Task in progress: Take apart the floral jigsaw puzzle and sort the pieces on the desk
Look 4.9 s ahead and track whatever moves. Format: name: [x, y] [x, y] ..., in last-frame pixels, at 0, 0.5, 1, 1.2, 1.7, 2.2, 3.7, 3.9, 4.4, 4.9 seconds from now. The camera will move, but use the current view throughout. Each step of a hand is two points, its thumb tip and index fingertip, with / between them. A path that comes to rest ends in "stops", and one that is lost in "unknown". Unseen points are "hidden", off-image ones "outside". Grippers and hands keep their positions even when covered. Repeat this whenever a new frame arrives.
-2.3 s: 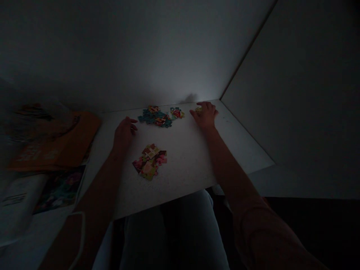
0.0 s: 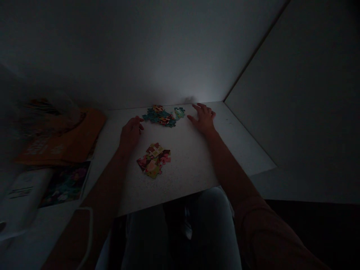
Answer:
red and yellow puzzle piece: [197, 115] [207, 115] [207, 115] [207, 115] [207, 115] [207, 115] hidden hidden hidden hidden
pale green puzzle piece: [179, 113] [178, 115] [180, 115] [181, 115] [166, 124] [159, 152] hidden hidden hidden hidden
teal-backed puzzle piece: hidden hidden hidden hidden [169, 117] [169, 117] [169, 117] [176, 119] [180, 118] hidden
right hand: [189, 116]/[193, 106] [181, 123]/[181, 119] [182, 121]/[183, 115] [181, 121]/[183, 113] [167, 132]/[166, 122] [173, 126]/[173, 114] [160, 150]/[157, 145] [172, 125]/[172, 118] [179, 120]/[181, 116] unknown

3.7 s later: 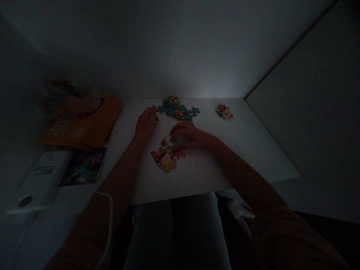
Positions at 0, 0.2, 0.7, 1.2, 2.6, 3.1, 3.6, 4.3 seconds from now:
bunch of red and yellow puzzle pieces: [180, 115] [180, 115] [180, 115] [180, 115] [181, 115] [183, 116] [194, 109] [177, 118]
left hand: [154, 104]/[158, 113] [155, 104]/[159, 113] [155, 104]/[159, 113] [155, 105]/[159, 113] [158, 107]/[159, 116] [158, 106]/[158, 117] [157, 107]/[159, 115] [176, 117]/[175, 120]
right hand: [175, 144]/[172, 138] [188, 118]/[187, 111] [195, 114]/[197, 110] unknown

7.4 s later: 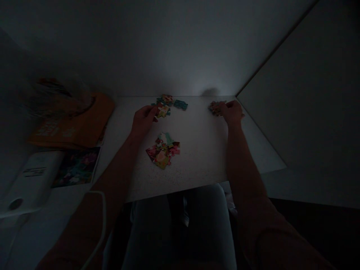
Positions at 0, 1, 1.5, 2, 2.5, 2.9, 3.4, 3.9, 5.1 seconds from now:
mint green puzzle piece: [181, 104] [181, 104] [179, 105] [176, 107] [160, 110] [153, 105] [153, 105] [145, 102] [150, 105]
red patterned puzzle piece: hidden hidden hidden hidden [174, 116] [164, 123] [166, 122] [162, 121] [156, 143]
left hand: [159, 106]/[157, 111] [155, 107]/[157, 111] [155, 107]/[157, 112] [156, 107]/[158, 112] [165, 112]/[160, 112] [151, 104]/[148, 106] [150, 102]/[147, 107] [142, 97]/[139, 104] [149, 101]/[144, 106]
right hand: [219, 103]/[227, 107] [215, 100]/[217, 107] [184, 111]/[183, 105] [177, 111]/[182, 106] [172, 119]/[167, 114] [168, 117]/[170, 114] [167, 128]/[166, 119] [165, 128]/[163, 115] [168, 120]/[168, 118]

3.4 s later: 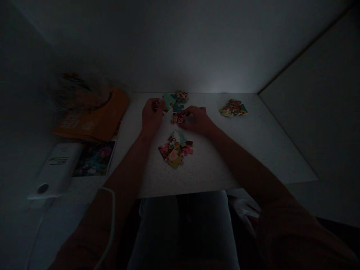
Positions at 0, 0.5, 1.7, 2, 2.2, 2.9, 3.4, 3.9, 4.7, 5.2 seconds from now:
mint green puzzle piece: [169, 101] [160, 98] [166, 101] [179, 111] [181, 109] [170, 130] stops
red patterned puzzle piece: [178, 119] [176, 118] [167, 140] stops
peach puzzle piece: hidden hidden hidden hidden [171, 113] [178, 113] [179, 133] [179, 133] [179, 133] hidden
teal-backed red puzzle piece: [178, 108] [178, 108] [178, 108] [178, 108] [178, 108] [178, 108] [178, 108] [176, 112] [189, 110] [180, 131]
left hand: [165, 98]/[161, 103] [156, 93]/[153, 100] [164, 97]/[158, 102] [179, 107]/[172, 108] [173, 102]/[170, 108] [176, 103]/[174, 112] [152, 89]/[161, 103] [158, 92]/[162, 103] [156, 91]/[160, 103] [160, 103]/[161, 105]
right hand: [179, 126]/[179, 116] [178, 126]/[177, 111] [182, 118]/[181, 115] [183, 111]/[187, 115] [186, 109]/[188, 114] [182, 113]/[183, 116] [181, 117]/[183, 106] [178, 116]/[183, 110] [191, 100]/[192, 109] [187, 106]/[188, 113]

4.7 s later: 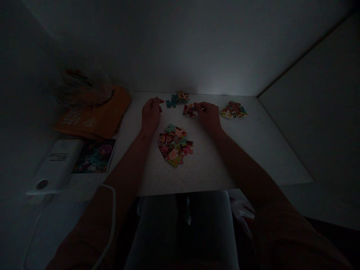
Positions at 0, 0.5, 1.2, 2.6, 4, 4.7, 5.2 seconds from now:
teal-backed red puzzle piece: [190, 110] [181, 130] hidden hidden hidden hidden hidden
small stack of teal-backed puzzle pieces: [182, 97] [182, 97] [182, 97] [185, 98] [166, 109] [163, 105] [169, 110]
yellow-green puzzle piece: hidden hidden hidden hidden [175, 108] [242, 86] [235, 105]
left hand: [158, 91]/[162, 103] [161, 102]/[162, 104] [174, 111]/[166, 104] [187, 105]/[180, 96] [175, 113]/[171, 105] [167, 102]/[161, 100] [175, 113]/[169, 107]
right hand: [192, 101]/[192, 109] [188, 107]/[188, 114] [196, 96]/[192, 110] [191, 98]/[191, 105] [176, 107]/[179, 112] [245, 83]/[233, 98] [177, 107]/[178, 107]

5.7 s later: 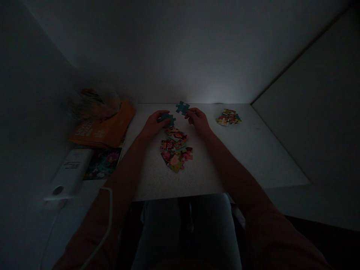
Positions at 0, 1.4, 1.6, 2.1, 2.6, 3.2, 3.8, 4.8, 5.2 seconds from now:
small stack of teal-backed puzzle pieces: [168, 121] [171, 120] [166, 118] [170, 120] [169, 117] [169, 134] hidden hidden hidden
teal-backed puzzle piece: [183, 108] [211, 115] [211, 115] [211, 115] [211, 115] [211, 115] hidden hidden hidden
teal-backed puzzle piece: hidden [174, 119] [178, 112] [212, 110] [212, 110] [212, 110] hidden hidden hidden
left hand: [171, 120]/[169, 113] [170, 115]/[168, 116] [166, 110]/[163, 113] [171, 115]/[170, 113] [168, 112]/[165, 110] [169, 114]/[170, 119] [168, 155]/[157, 140] [169, 180]/[173, 165] [171, 184]/[176, 165]
right hand: [184, 109]/[188, 113] [176, 117]/[180, 120] [185, 108]/[187, 114] [175, 118]/[177, 118] [181, 119]/[179, 116] [189, 108]/[184, 116] [172, 134]/[171, 130] [196, 160]/[202, 145] [196, 163]/[193, 150]

